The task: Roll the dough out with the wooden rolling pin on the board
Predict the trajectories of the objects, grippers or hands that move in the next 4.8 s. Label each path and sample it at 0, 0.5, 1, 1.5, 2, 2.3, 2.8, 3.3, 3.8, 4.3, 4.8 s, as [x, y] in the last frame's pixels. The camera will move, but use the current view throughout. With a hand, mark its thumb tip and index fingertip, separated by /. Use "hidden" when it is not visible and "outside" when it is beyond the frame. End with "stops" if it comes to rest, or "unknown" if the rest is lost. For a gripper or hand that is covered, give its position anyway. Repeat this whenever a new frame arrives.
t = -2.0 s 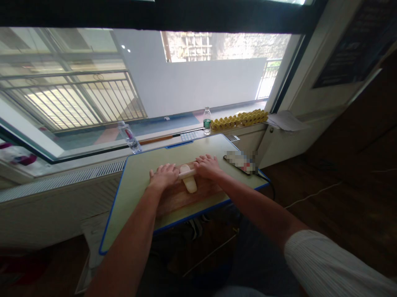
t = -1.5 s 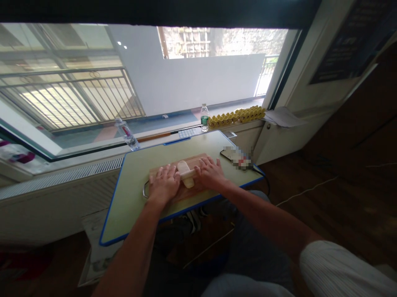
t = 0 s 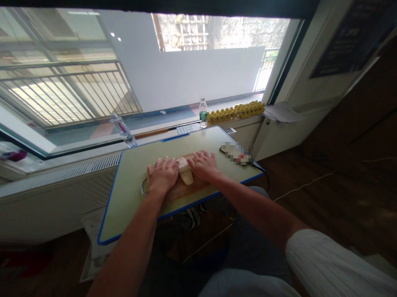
wooden rolling pin: [182, 167] [181, 171] [181, 173] [183, 175] [182, 168] [185, 182] [182, 170] [182, 172] [186, 182] [186, 178] [187, 177]
left hand: [177, 162]/[174, 159] [175, 168]/[171, 164] [177, 174]/[172, 166] [178, 179]/[172, 170] [177, 165]/[175, 161] [184, 193]/[177, 178] [180, 173]/[177, 166] [180, 173]/[178, 166] [185, 191]/[180, 178] [184, 176]/[181, 177] [183, 175]/[181, 173]
right hand: [188, 159]/[192, 156] [190, 161]/[192, 156] [192, 169]/[197, 157] [192, 174]/[195, 163] [186, 162]/[191, 154] [194, 188]/[198, 170] [188, 172]/[193, 161] [189, 171]/[193, 160] [196, 187]/[198, 171] [196, 173]/[198, 171] [197, 170]/[198, 164]

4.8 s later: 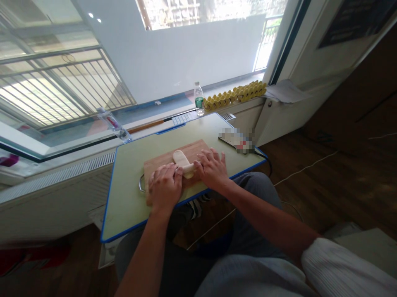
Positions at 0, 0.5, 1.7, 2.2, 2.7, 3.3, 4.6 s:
left hand: [180, 168]/[178, 165] [179, 166]/[178, 163] [170, 159]/[169, 157] [175, 168]/[170, 162] unknown
right hand: [195, 161]/[197, 155] [194, 160]/[196, 155] [191, 153]/[193, 148] [192, 162]/[196, 150] [187, 151]/[191, 148] [195, 173]/[198, 157] [191, 164]/[196, 152]

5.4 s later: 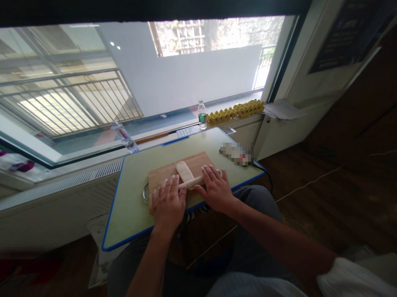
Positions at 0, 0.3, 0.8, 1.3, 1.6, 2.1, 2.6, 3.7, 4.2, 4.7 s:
wooden rolling pin: [187, 184] [184, 177] [186, 180] [182, 173] [182, 172] [185, 181] [182, 172] [182, 170] [183, 172] [185, 176]
left hand: [184, 187]/[178, 176] [180, 175]/[176, 170] [182, 180]/[177, 174] [177, 170]/[176, 167] [176, 168]/[176, 165] [181, 181]/[175, 172] [176, 164]/[174, 161] [175, 163]/[172, 161] [175, 167]/[174, 164] [179, 174]/[173, 168]
right hand: [196, 185]/[201, 168] [189, 172]/[195, 160] [192, 180]/[197, 165] [184, 170]/[191, 159] [183, 168]/[189, 159] [192, 183]/[196, 168] [183, 162]/[189, 160] [187, 159]/[189, 162] [191, 162]/[193, 157] [193, 168]/[196, 161]

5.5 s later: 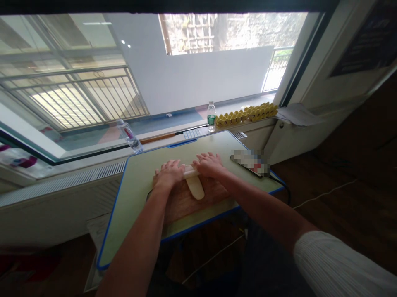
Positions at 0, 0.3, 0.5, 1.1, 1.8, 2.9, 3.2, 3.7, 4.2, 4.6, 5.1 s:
left hand: [183, 164]/[179, 161] [183, 168]/[181, 165] [184, 175]/[181, 170] [186, 176]/[183, 169] [186, 168]/[185, 164] [184, 170]/[182, 170] [184, 167]/[181, 165] [187, 176]/[182, 169] [186, 172]/[182, 168] [186, 182]/[180, 171] [182, 168]/[179, 165]
right hand: [194, 161]/[195, 158] [196, 165]/[198, 165] [198, 170]/[200, 164] [197, 170]/[199, 164] [195, 163]/[198, 160] [199, 170]/[201, 163] [196, 164]/[198, 161] [199, 171]/[201, 163] [198, 169]/[201, 162] [202, 177]/[204, 164] [193, 163]/[197, 159]

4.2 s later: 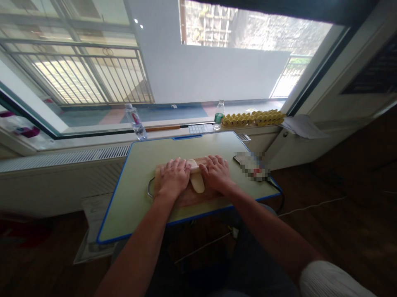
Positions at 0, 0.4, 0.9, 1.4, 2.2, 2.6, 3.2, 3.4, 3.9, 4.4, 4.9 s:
wooden rolling pin: [193, 169] [194, 172] [191, 164] [190, 164] [190, 162] [191, 163] [196, 175] [194, 172] [191, 166] [190, 161] [193, 167]
left hand: [189, 166]/[185, 161] [188, 175]/[183, 164] [186, 161]/[183, 157] [185, 159]/[182, 157] [185, 155]/[182, 152] [185, 156]/[184, 156] [192, 184]/[184, 170] [191, 178]/[182, 166] [189, 162]/[184, 158] [185, 155]/[184, 155] [189, 166]/[185, 161]
right hand: [201, 164]/[205, 158] [204, 172]/[207, 161] [197, 158]/[201, 154] [198, 155]/[199, 157] [196, 153]/[198, 153] [198, 156]/[200, 160] [205, 181]/[210, 166] [202, 175]/[208, 161] [195, 160]/[200, 158] [194, 155]/[195, 155] [197, 163]/[201, 161]

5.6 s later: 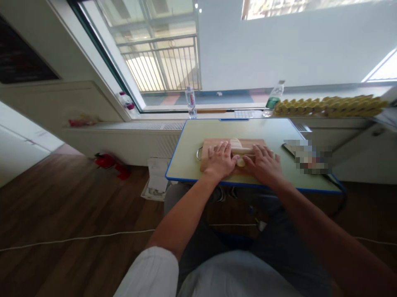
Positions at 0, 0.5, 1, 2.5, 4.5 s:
left hand: [239, 154]/[233, 142] [238, 150]/[232, 140] [239, 150]/[233, 139] [237, 142]/[234, 137] [239, 143]/[234, 139]
right hand: [248, 155]/[255, 145] [248, 153]/[254, 143] [247, 152]/[254, 142] [246, 142]/[248, 138] unknown

